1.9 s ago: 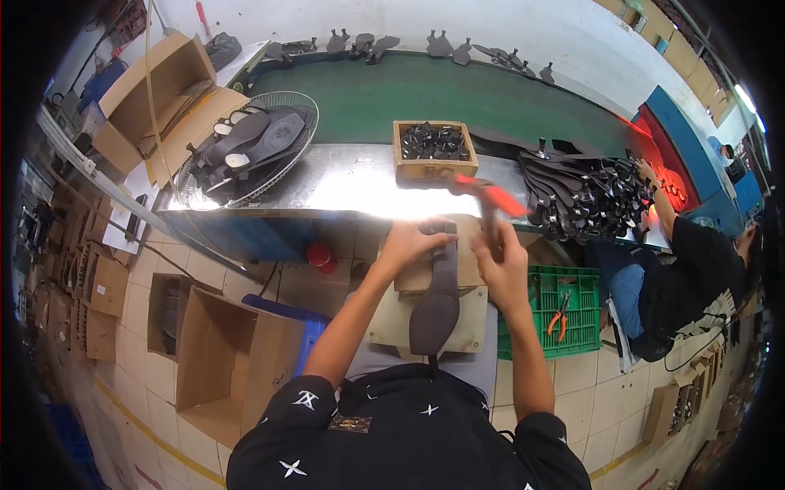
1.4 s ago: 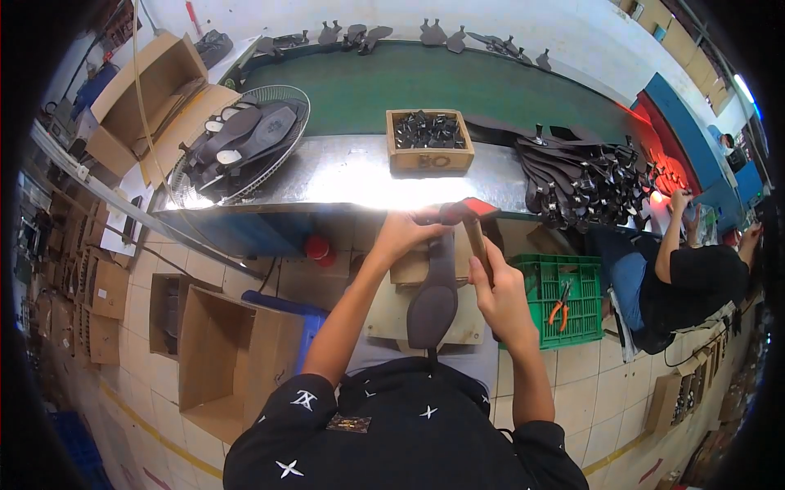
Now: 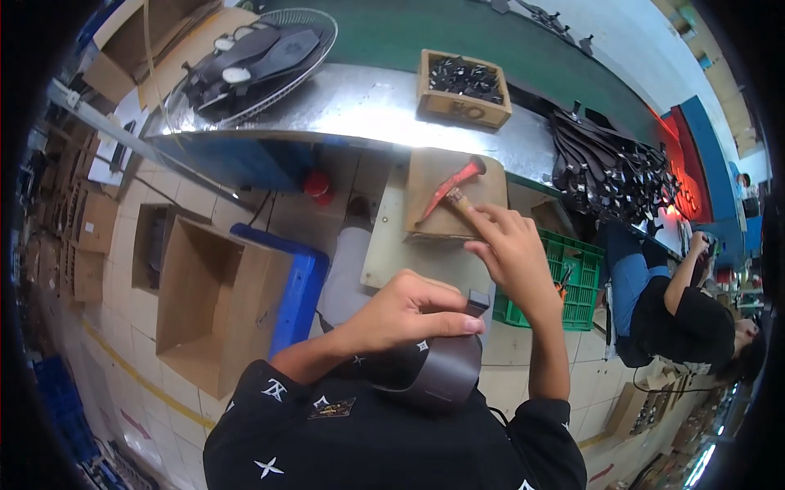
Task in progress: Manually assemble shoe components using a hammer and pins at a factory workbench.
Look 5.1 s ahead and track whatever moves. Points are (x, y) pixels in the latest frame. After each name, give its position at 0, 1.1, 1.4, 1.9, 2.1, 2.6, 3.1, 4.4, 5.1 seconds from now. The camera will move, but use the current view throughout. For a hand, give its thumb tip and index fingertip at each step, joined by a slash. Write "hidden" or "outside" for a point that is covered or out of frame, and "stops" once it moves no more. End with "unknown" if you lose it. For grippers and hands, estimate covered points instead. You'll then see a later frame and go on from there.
red-headed hammer with wooden handle: (460, 202) (471, 219) (471, 219) (471, 219) (471, 219) (471, 219) (471, 219) (523, 336) (593, 275)
black high-heel shoe sole: (444, 365) (459, 421) (457, 412) (415, 317) (326, 103) (237, 55) stops
black high-heel shoe sole: (537, 103) (537, 103) (537, 103) (537, 103) (537, 103) (537, 103) (574, 31) (469, 204) (469, 204)
left hand: (473, 326)/(465, 328) (487, 373)/(473, 366) (507, 356)/(504, 342) (460, 248)/(455, 243) (253, 30)/(253, 18) (207, 117)/(186, 111) (483, 132)/(466, 48) (466, 82)/(459, 78) (512, 260)/(517, 248)
right hand: (468, 244)/(474, 208) (511, 372)/(490, 320) (512, 341)/(500, 324) (508, 281)/(508, 240) (577, 227)/(572, 212) (584, 85)/(589, 89) (571, 76)/(574, 59) (499, 332)/(494, 326) (528, 269)/(530, 251)

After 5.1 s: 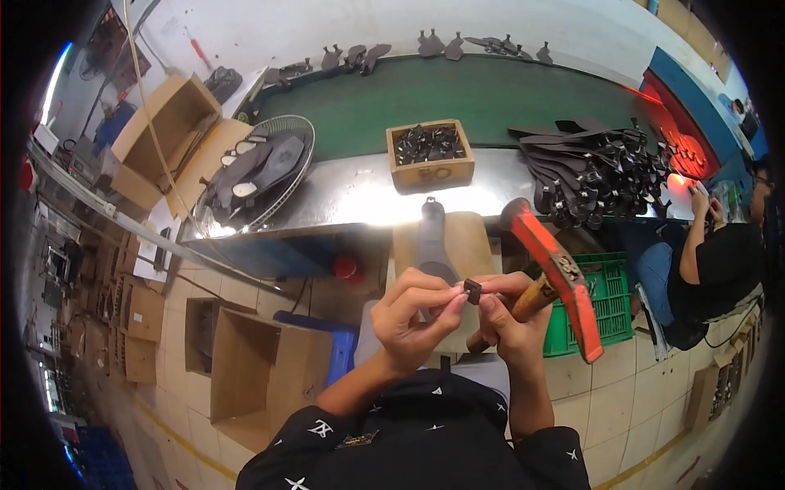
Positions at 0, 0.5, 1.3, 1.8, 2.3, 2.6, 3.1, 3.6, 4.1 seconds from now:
red-headed hammer with wooden handle: (542, 289) (512, 229) (443, 238) (483, 243) (521, 243) (466, 246) (521, 252) (489, 253) (461, 236)
black high-heel shoe sole: (433, 245) (436, 275) (455, 304) (456, 305) (456, 306) (457, 308) (460, 310) (464, 311) (466, 370)
small black pinned heel tip: (472, 290) (475, 232) (454, 234) (443, 235) (444, 237) (445, 238) (447, 239) (449, 239) (455, 307)
left hand: (463, 298)/(457, 288) (439, 214)/(431, 198) (446, 246)/(441, 229) (444, 246)/(445, 233) (445, 248)/(445, 233) (444, 249)/(444, 235) (444, 255)/(438, 220) (448, 264)/(429, 209) (449, 329)/(450, 321)
right hand: (479, 302)/(480, 286) (482, 242)/(481, 231) (456, 243)/(454, 233) (476, 266)/(480, 247) (503, 272)/(503, 251) (465, 264)/(467, 240) (503, 279)/(504, 250) (474, 274)/(476, 244) (471, 254)/(468, 225)

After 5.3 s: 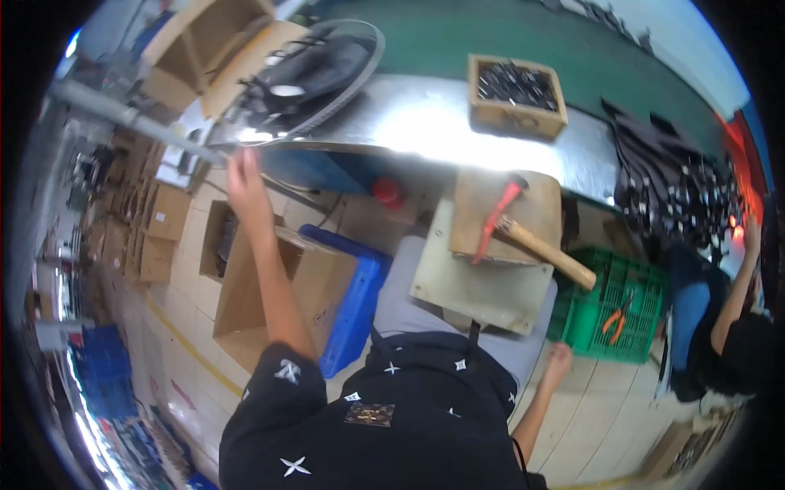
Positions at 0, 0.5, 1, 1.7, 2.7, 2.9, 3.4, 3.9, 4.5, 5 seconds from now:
red-headed hammer with wooden handle: (525, 240) (525, 240) (525, 240) (525, 240) (625, 386) (628, 386) (606, 340) (644, 318) (631, 255) (613, 226)
black high-heel shoe sole: hidden hidden hidden (730, 116) (549, 241) (549, 241) (549, 241) (549, 241) (529, 237) (528, 276)
small black pinned heel tip: hidden hidden hidden hidden hidden hidden (539, 63) (599, 296) (577, 246) (564, 225)
left hand: (250, 152)/(253, 149) (374, 339)/(375, 347) (390, 300)/(389, 308) (385, 205)/(380, 184) (524, 125)/(524, 105) (546, 91)/(543, 85) (535, 61)/(533, 52) (585, 301)/(585, 288) (544, 157)/(536, 134) (536, 207)/(530, 178)
right hand: (560, 346)/(557, 343) (519, 428)/(509, 432) (660, 314)/(652, 325) (729, 100)/(726, 86) (612, 371)/(605, 351) (621, 374)/(617, 356) (597, 336)/(598, 321) (591, 314)/(606, 276) (586, 260)/(588, 253) (577, 230)/(571, 224)

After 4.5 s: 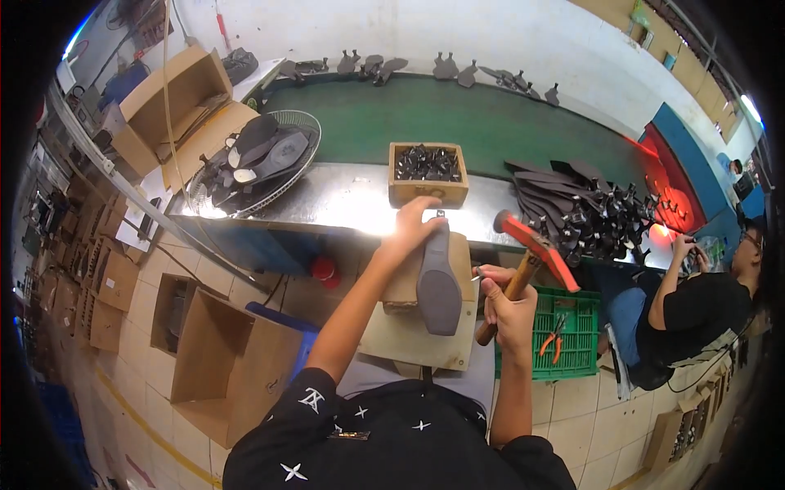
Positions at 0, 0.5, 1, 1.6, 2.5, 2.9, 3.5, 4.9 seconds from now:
red-headed hammer with wooden handle: (524, 272) (504, 255) (515, 273) (511, 271) (459, 240) (448, 241) (471, 249) (499, 254)
black high-heel shoe sole: (438, 282) (443, 310) (446, 319) stops
small black pinned heel tip: (476, 273) (463, 261) (475, 277) (466, 287) (439, 242) hidden hidden (437, 250)
left hand: (443, 216)/(435, 199) (439, 255)/(432, 234) (465, 287)/(471, 269) (464, 291)/(466, 250) (441, 256)/(440, 239) (438, 254)/(440, 236) (442, 254)/(442, 244) (441, 269)/(410, 208)
right hand: (485, 281)/(486, 277) (474, 261)/(469, 260) (481, 282)/(474, 276) (472, 289)/(471, 284) (448, 245)/(449, 235) (449, 252)/(447, 238) (471, 276)/(475, 250) (488, 283)/(496, 250)

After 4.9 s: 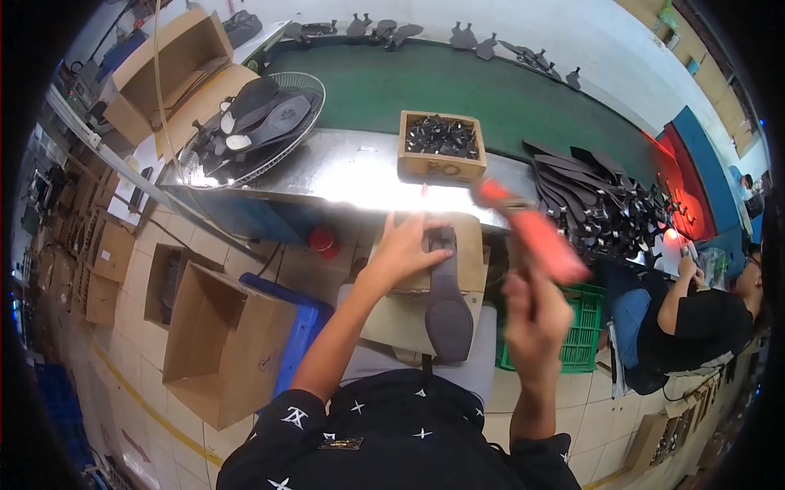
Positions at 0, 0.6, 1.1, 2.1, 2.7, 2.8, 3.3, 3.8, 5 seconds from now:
red-headed hammer with wooden handle: (522, 251) (457, 231) (465, 268) (465, 268) (465, 268) (465, 268) (465, 268) (465, 268) (500, 372)
black high-heel shoe sole: (448, 306) (425, 367) (433, 397) (449, 421) (298, 166) (248, 116) stops
black high-heel shoe sole: hidden hidden hidden hidden hidden hidden (626, 180) (602, 184) (448, 261)
small black pinned heel tip: (446, 233) (438, 293) (449, 322) (466, 345) hidden hidden hidden hidden hidden
left hand: (450, 255)/(420, 184) (433, 316)/(439, 308) (443, 347)/(440, 342) (466, 364)/(474, 385) (207, 180)/(225, 166) (160, 154)/(157, 155) (252, 204)/(245, 189) (430, 242)/(392, 184) (412, 127)/(405, 121)
right hand: (508, 284)/(522, 248) (473, 260)/(470, 230) outside (482, 331)/(445, 341) (514, 302)/(503, 288) (555, 274)/(551, 261) (624, 173)/(642, 177) (606, 168)/(610, 153) (482, 385)/(479, 382)

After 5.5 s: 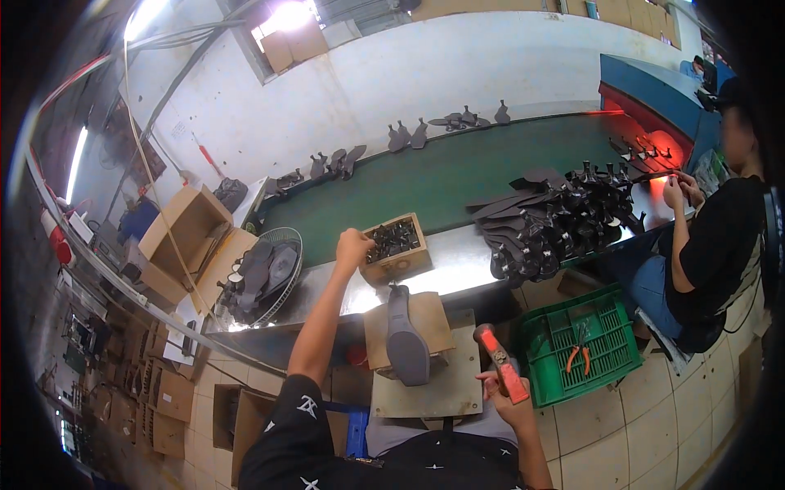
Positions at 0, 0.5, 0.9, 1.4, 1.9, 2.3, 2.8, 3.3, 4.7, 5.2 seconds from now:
red-headed hammer with wooden handle: (503, 371) (472, 317) (462, 311) (435, 277) (412, 302) (429, 288) (420, 311) (425, 315) (417, 332) (417, 332)
black high-heel shoe sole: (406, 341) (406, 341) (406, 341) (430, 353) (439, 362) (436, 364) (436, 368) (439, 367) (405, 440) (415, 440)
small black pinned heel tip: hidden (431, 335) (426, 333) (415, 296) (416, 303) (416, 308) hidden hidden (425, 394) (433, 395)
left hand: (371, 243)/(367, 243) (426, 342)/(429, 343) (414, 342)/(412, 328) (416, 302)/(406, 285) (419, 313)/(410, 297) (416, 316)/(416, 304) (414, 319)/(416, 311) (422, 322)/(387, 287) (425, 408)/(440, 427) (433, 408)/(449, 426)
right hand: (483, 383)/(480, 380) (433, 343)/(435, 328) (430, 339)/(433, 331) (422, 301)/(425, 293) (418, 313)/(415, 302) (431, 318)/(431, 297) (427, 338)/(424, 311) (431, 338)/(427, 316) (433, 381)/(410, 401) (440, 379)/(416, 405)

